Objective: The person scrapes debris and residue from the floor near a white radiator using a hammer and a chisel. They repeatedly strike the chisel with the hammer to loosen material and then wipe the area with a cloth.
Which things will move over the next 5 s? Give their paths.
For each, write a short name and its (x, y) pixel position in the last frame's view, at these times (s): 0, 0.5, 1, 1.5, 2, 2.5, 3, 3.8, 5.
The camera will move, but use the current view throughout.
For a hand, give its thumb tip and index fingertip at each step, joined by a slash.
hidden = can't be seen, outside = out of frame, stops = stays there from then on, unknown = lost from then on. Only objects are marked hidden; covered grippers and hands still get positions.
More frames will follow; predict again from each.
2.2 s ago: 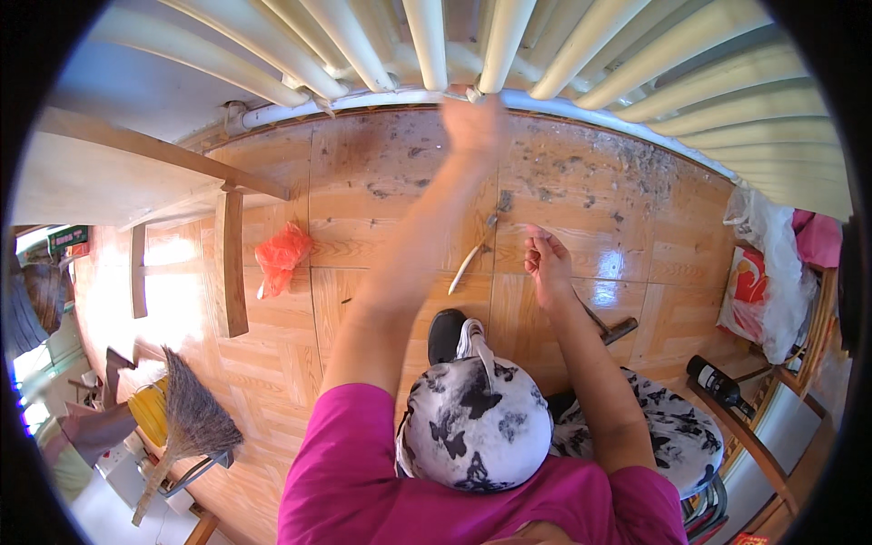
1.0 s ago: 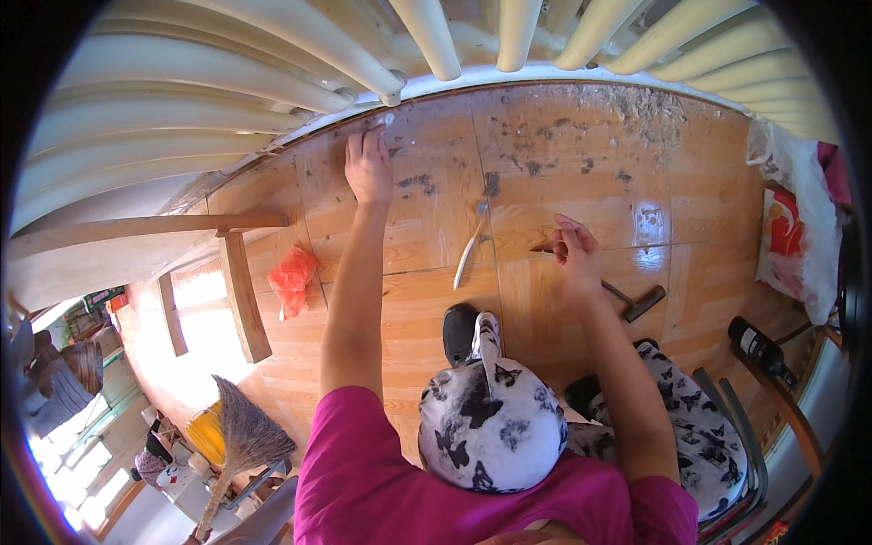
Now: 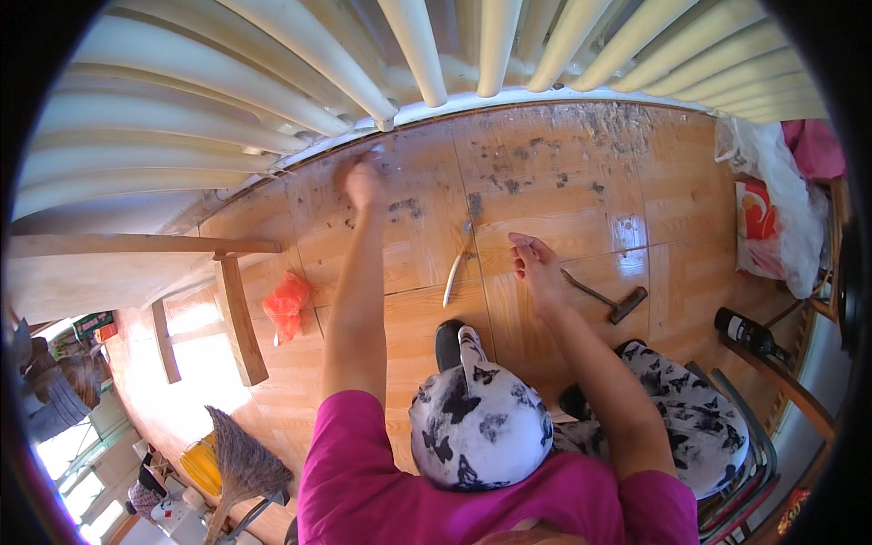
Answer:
crumpled silvery-white scrap: (377, 154) (419, 161) (419, 161) (416, 155) (564, 192) (711, 158) (696, 139) (667, 111) (612, 151)
white toothbrush: (456, 266) (456, 266) (471, 297) (489, 326) stops
left hand: (376, 167)/(377, 160) (450, 250)/(433, 245) (480, 256)/(468, 241) (405, 164)/(402, 158) (532, 196)/(535, 189) (566, 243)/(566, 233) (479, 289)/(475, 279) (469, 308)/(463, 299) (483, 351)/(479, 330)
right hand: (518, 241)/(509, 241) (552, 198)/(553, 200) (550, 221)/(552, 220) (608, 190)/(608, 186) (551, 206)/(553, 186) (702, 166)/(700, 167) (698, 122)/(694, 128) (665, 119)/(662, 115) (597, 164)/(601, 156)

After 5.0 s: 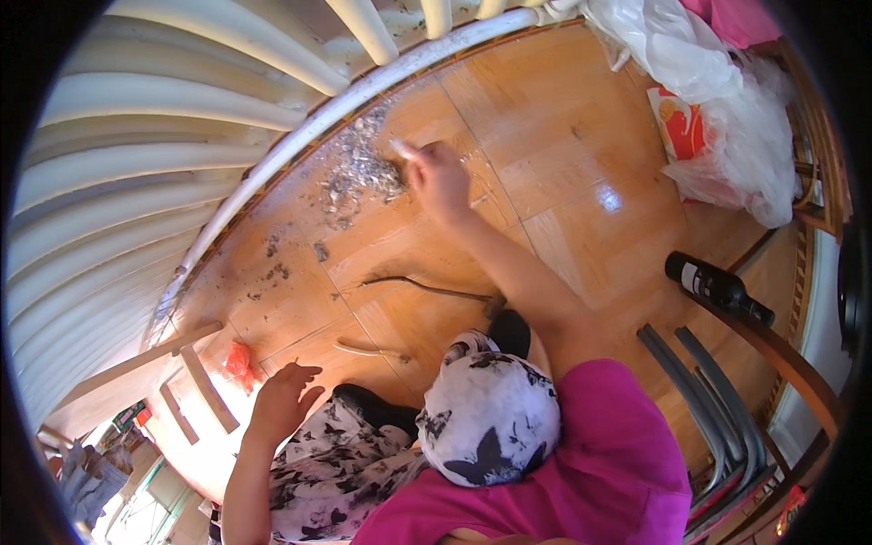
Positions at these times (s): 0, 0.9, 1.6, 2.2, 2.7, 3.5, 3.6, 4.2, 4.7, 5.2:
crumpled silvery-white scrap: (405, 150) (543, 147) (592, 120) (585, 47) (493, 57) (436, 87) (395, 120) (390, 118) (380, 115) (370, 112)
left hand: (320, 390)/(317, 373) (307, 404)/(304, 385) (295, 387)/(293, 371) (257, 373)/(255, 365) (269, 473)/(269, 476) (325, 463)/(326, 465) (331, 469)/(332, 471) (341, 467)/(344, 468) (339, 471)/(341, 472) (284, 439)/(285, 435)
right hand: (411, 164)/(413, 153) (551, 161)/(545, 156) (589, 133)/(587, 143) (584, 52)/(585, 41) (497, 60)/(498, 62) (438, 87)/(441, 89) (397, 128)/(397, 122) (410, 107)/(409, 110) (395, 99)/(395, 99) (398, 128)/(396, 123)

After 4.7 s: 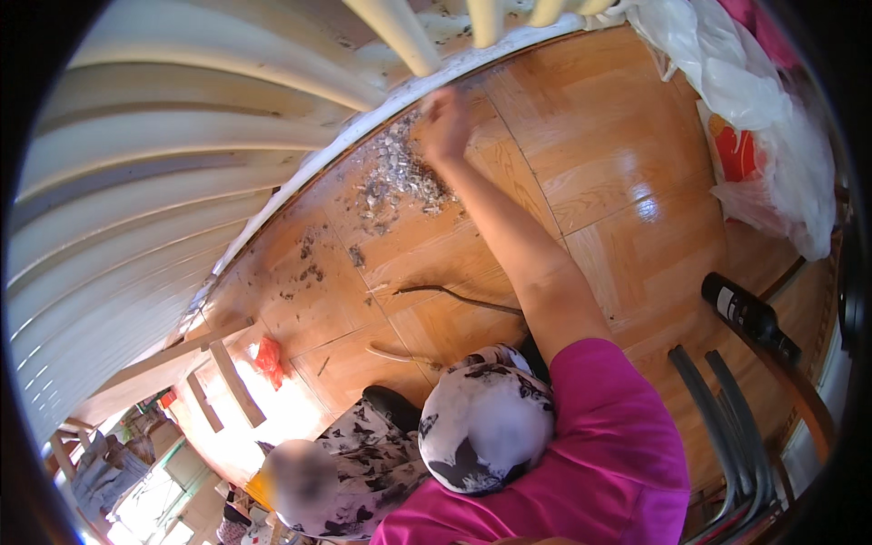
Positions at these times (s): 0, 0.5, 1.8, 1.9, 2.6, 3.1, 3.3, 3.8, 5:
crumpled silvery-white scrap: (415, 122) (405, 119) (431, 213) stops
bent metal scraper with T-handle: (467, 300) (467, 300) hidden hidden (611, 132) (561, 108) (571, 114) (595, 129) (543, 99)
left hand: (363, 470)/(364, 471) (310, 436)/(312, 433) (475, 312)/(461, 281) (475, 313)/(461, 282) (474, 310)/(461, 282) (470, 313)/(456, 284) (474, 311)/(462, 282) (470, 309)/(458, 282) (467, 312)/(457, 283)
right hand: (430, 105)/(430, 106) (433, 136)/(431, 130) (577, 108)/(556, 81) (581, 108)/(559, 80) (575, 116)/(550, 88) (557, 113)/(532, 85) (559, 114)/(535, 86) (573, 112)/(557, 84) (535, 104)/(518, 83)

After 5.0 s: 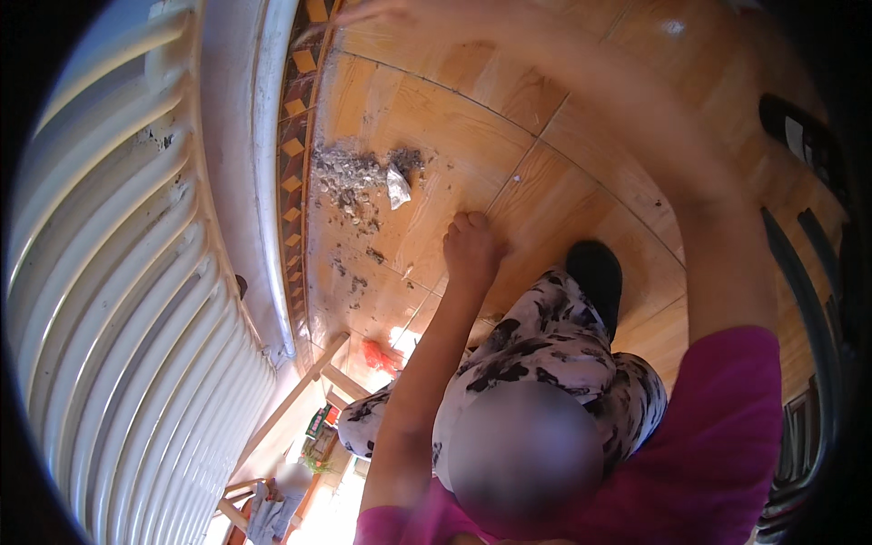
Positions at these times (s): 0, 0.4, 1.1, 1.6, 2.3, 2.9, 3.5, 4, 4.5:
bent metal scraper with T-handle: (388, 11) (395, 5) (397, 10) outside (393, 18) (398, 16) outside (405, 3) (398, 11)
left hand: (504, 251)/(477, 229) (506, 249)/(477, 227) (510, 240)/(486, 224) (511, 238)/(487, 219) (513, 236)/(489, 216) stops
right hand: (392, 20)/(353, 19) outside/(350, 1) (414, 9)/(367, 5) outside (402, 28)/(353, 20) (405, 31)/(354, 25) outside (413, 12)/(372, 6) (408, 20)/(366, 16)

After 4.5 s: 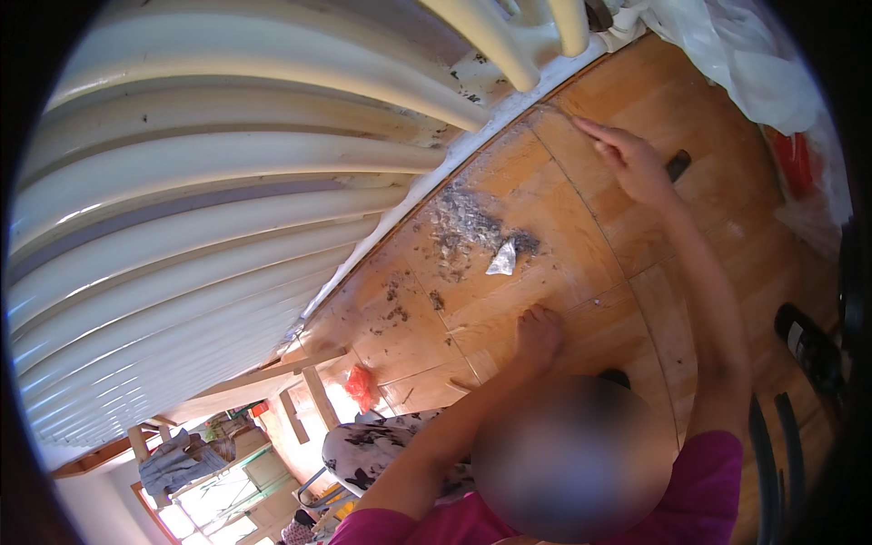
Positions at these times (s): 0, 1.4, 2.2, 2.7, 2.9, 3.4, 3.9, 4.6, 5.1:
bent metal scraper with T-handle: (599, 138) (629, 135) (592, 150) (595, 149) (564, 153) (561, 163) (533, 182) (609, 140) (598, 141)
right hand: (600, 149)/(579, 125) (623, 141)/(606, 114) (599, 155)/(580, 132) (591, 158)/(574, 134) (565, 157)/(543, 136) (559, 173)/(535, 152) (530, 190)/(505, 167) (606, 141)/(584, 120) (592, 147)/(572, 128)

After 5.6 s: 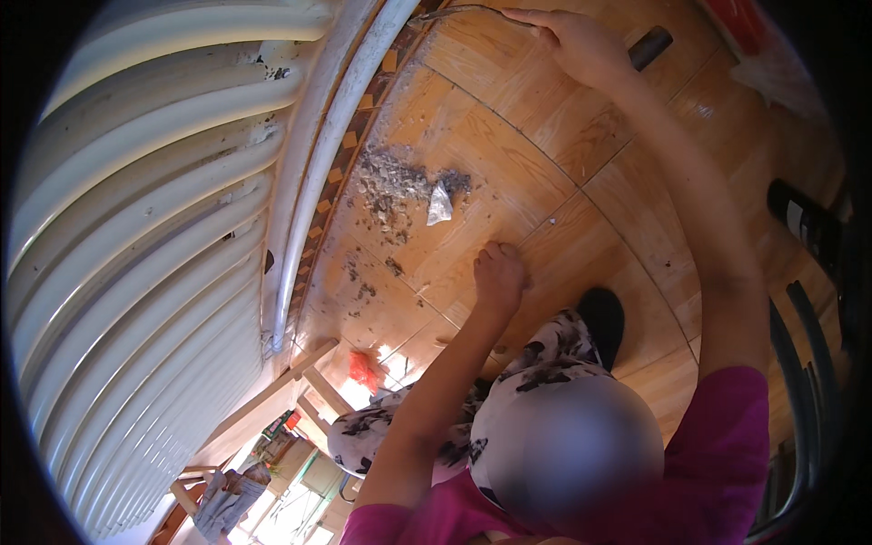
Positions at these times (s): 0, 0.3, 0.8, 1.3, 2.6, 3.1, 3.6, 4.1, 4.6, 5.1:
bent metal scraper with T-handle: (535, 25) (522, 39) (530, 31) (482, 77) (505, 60) (533, 33) (569, 6) outside (519, 36) (478, 67)
right hand: (533, 34)/(499, 16) (530, 45)/(494, 25) (535, 43)/(500, 28) (495, 79)/(459, 66) (512, 60)/(482, 48) (538, 44)/(499, 27) (570, 16)/outside (553, 9)/outside (522, 41)/(494, 31) (479, 65)/(450, 54)

